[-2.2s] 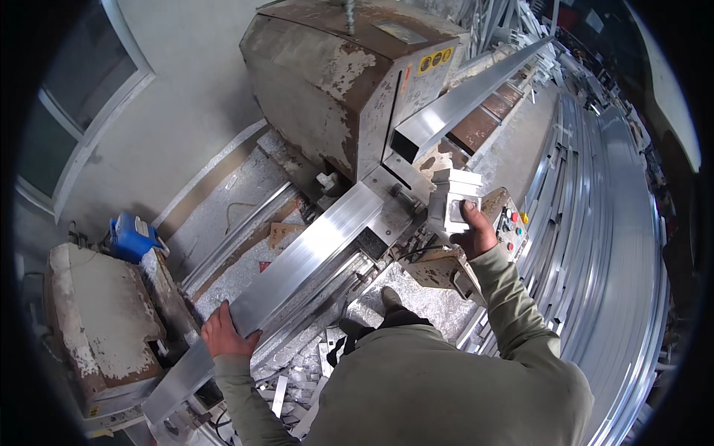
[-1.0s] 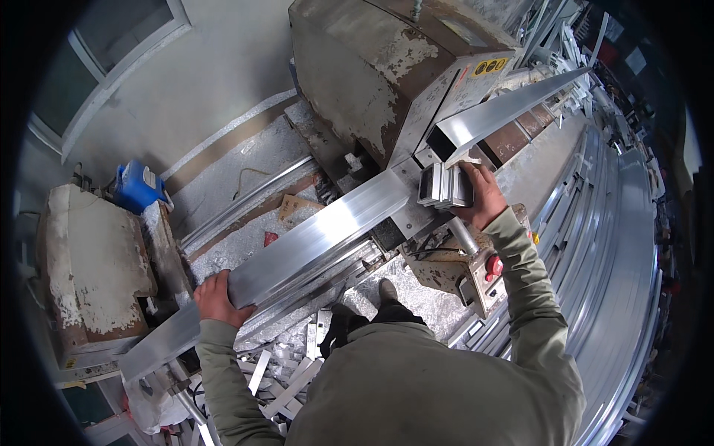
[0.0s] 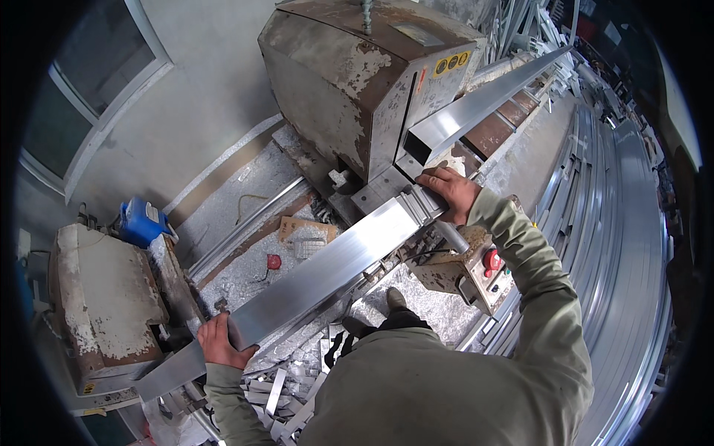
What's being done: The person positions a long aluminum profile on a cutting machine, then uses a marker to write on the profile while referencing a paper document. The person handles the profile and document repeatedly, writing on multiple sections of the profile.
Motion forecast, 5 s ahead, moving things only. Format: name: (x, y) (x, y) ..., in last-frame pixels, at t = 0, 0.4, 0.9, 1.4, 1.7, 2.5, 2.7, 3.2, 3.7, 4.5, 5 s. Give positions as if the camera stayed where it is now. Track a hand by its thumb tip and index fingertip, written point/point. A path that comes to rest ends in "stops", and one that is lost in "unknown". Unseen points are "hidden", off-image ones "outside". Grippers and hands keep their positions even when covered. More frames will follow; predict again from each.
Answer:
long rectangular aluminum profile: (290, 294) (288, 295) (271, 280) (277, 275) (280, 270) (416, 235) stops
small ribbed aluminum block: (425, 203) (419, 204) (386, 191) (378, 188) (380, 200) (375, 194) stops
black marker pen: hidden hidden hidden hidden hidden hidden hidden (524, 259) (560, 249) (594, 238) (590, 249)
left hand: (252, 350)/(224, 314) (254, 349)/(225, 313) (247, 333)/(220, 299) (251, 328)/(226, 292) (247, 328)/(217, 287) (444, 320)/(437, 298) (461, 328)/(453, 308) (470, 323)/(471, 305) (513, 290)/(516, 273) (569, 213)/(569, 204) (561, 173)/(559, 167)
right hand: (442, 214)/(420, 177) (433, 217)/(409, 182) (401, 200)/(375, 171) (394, 205)/(374, 169) (393, 236)/(383, 207) (489, 241)/(498, 235) (494, 228)/(500, 234) (528, 250)/(525, 257) (559, 253)/(558, 256) (591, 235)/(590, 235) (588, 245)/(585, 247)

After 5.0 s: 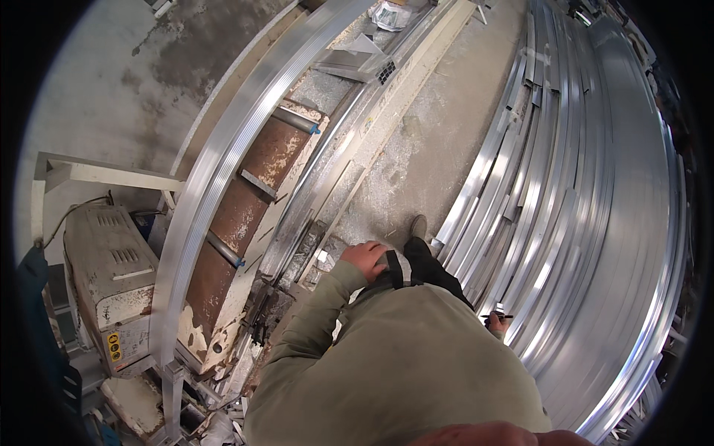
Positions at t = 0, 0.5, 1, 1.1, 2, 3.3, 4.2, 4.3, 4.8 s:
black marker pen: (498, 317) (521, 190) (535, 193) (541, 199) (526, 137) (347, 303) (313, 423) (314, 432) outside
white paper document: (359, 47) (359, 47) (359, 47) (359, 47) (389, 19) (346, 393) (331, 439) outside outside
left hand: (383, 267)/(385, 248) (397, 173)/(391, 159) (384, 95)/(375, 89) (385, 75)/(377, 69) (399, 37)/(395, 32) (385, 371)/(368, 381) (398, 438)/(394, 445) (394, 445)/outside outside
right hand: (493, 312)/(492, 311) (516, 187)/(515, 187) (526, 190)/(526, 190) (530, 197)/(530, 199) (519, 135)/(516, 136) (340, 312)/(347, 314) (326, 430)/(326, 428) (327, 438)/(328, 435) outside

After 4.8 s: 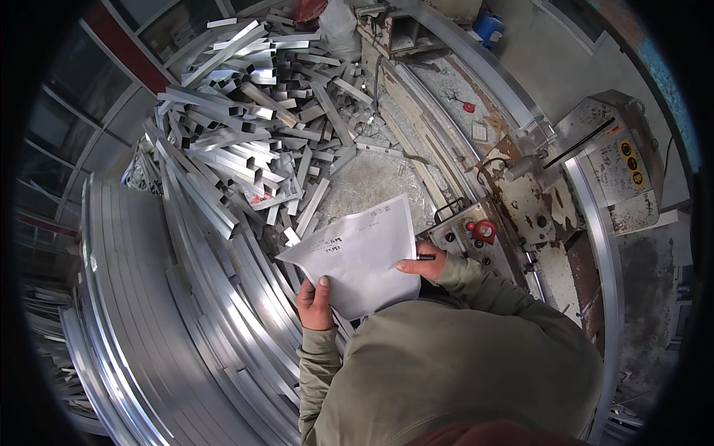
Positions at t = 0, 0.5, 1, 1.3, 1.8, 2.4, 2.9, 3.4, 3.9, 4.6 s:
black marker pen: (425, 258) (421, 116) (429, 70) (426, 30) (449, 17) (460, 23) (451, 24) (447, 9) (449, 17) (446, 19)
white paper document: (359, 256) (307, 105) (331, 40) (331, 13) outside outside outside outside (339, 2) (341, 3)
left hand: (322, 278)/(322, 268) (282, 133)/(286, 134) (304, 56)/(310, 60) (309, 27)/(314, 30) (330, 11)/(334, 14) (332, 2)/(337, 5) (328, 1)/(333, 3) (319, 6)/(323, 8) (315, 11)/(318, 13) (316, 12)/(320, 15)
right hand: (400, 266)/(389, 257) (417, 111)/(410, 115) (427, 65)/(420, 69) (431, 25)/(426, 31) (452, 11)/(446, 17) (462, 15)/(458, 23) (454, 15)/(452, 24) (450, 3)/(447, 8) (444, 14)/(446, 15) (441, 15)/(443, 18)

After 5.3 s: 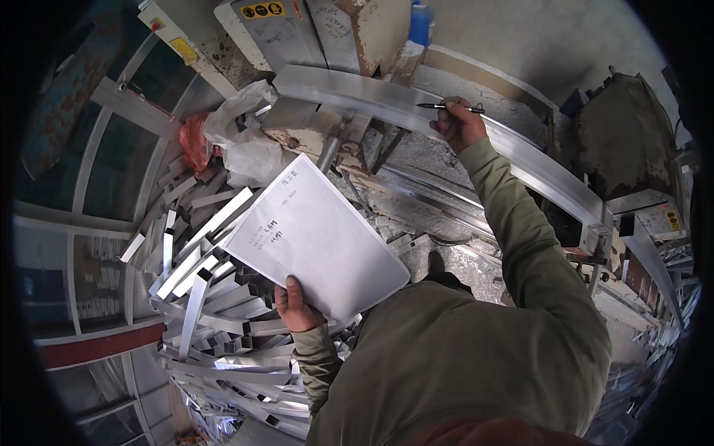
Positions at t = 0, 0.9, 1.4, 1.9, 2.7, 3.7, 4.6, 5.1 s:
black marker pen: (451, 108) (376, 227) (417, 210) (397, 214) (390, 237) (381, 246) (438, 127) (449, 102)
white paper document: (315, 239) (371, 229) (357, 238) (374, 227) (355, 194) (374, 223) (342, 239) (335, 261)
left hand: (291, 280)/(292, 270) (348, 243)/(337, 221) (327, 249)/(321, 239) (361, 248)/(356, 237) (387, 247)/(387, 235) (369, 261)/(360, 247) (313, 270)/(305, 256) (307, 282)/(301, 270)
right hand: (450, 104)/(446, 102) (385, 243)/(395, 236) (420, 224)/(421, 225) (398, 212)/(389, 211) (390, 220)/(383, 234) (407, 234)/(404, 234) (444, 146)/(443, 139) (435, 104)/(437, 103)

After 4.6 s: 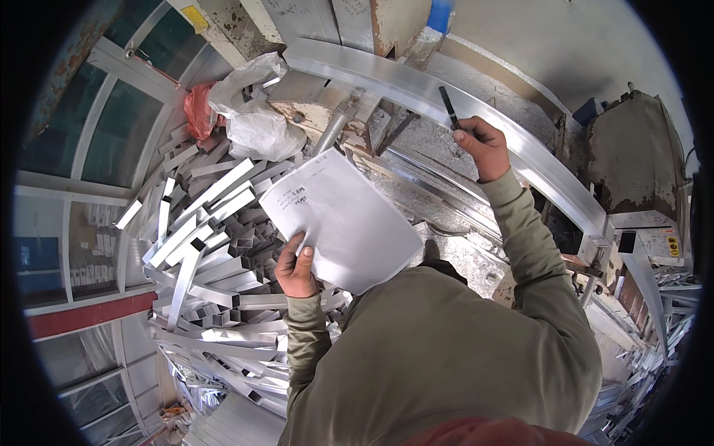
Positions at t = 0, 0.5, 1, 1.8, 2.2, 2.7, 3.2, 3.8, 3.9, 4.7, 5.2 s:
black marker pen: (452, 115) (465, 91) (464, 90) (466, 92) (468, 93) (470, 92) (470, 92) (478, 96) (477, 95) (490, 99) (487, 100)
white paper document: (340, 220) (332, 242) (339, 241) (338, 235) stops
left hand: (308, 248)/(301, 234) (301, 261)/(295, 248) (307, 256)/(303, 244) stops
right hand: (455, 135)/(455, 127) (450, 91)/(451, 90) (449, 90)/(451, 89) (451, 89)/(453, 90) (452, 91)/(454, 92) (455, 90)/(456, 93) (454, 92)/(456, 94) (462, 92)/(465, 95) (461, 92)/(464, 95) (474, 97)/(474, 100) (470, 98)/(473, 102)

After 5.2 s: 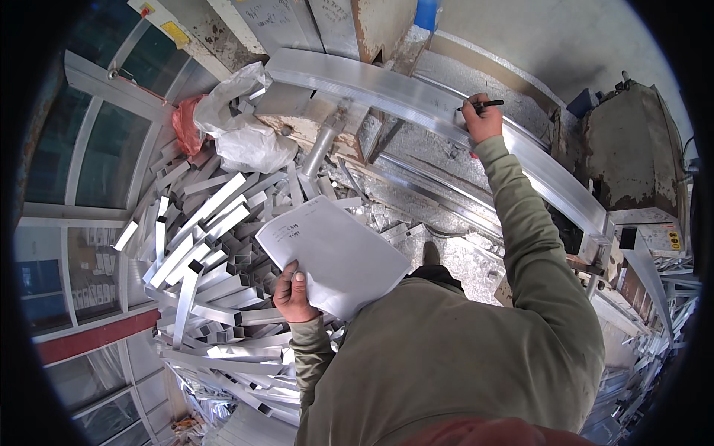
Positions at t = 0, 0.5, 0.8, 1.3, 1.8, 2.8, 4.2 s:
black marker pen: (481, 105) (487, 106) (484, 107) (484, 106) (486, 109) (491, 111) (494, 113)
right hand: (464, 104)/(466, 107) (470, 103)/(472, 106) (468, 102)/(470, 107) (468, 103)/(471, 106) (470, 105)/(472, 109) (475, 109)/(477, 112) (478, 112)/(481, 115)

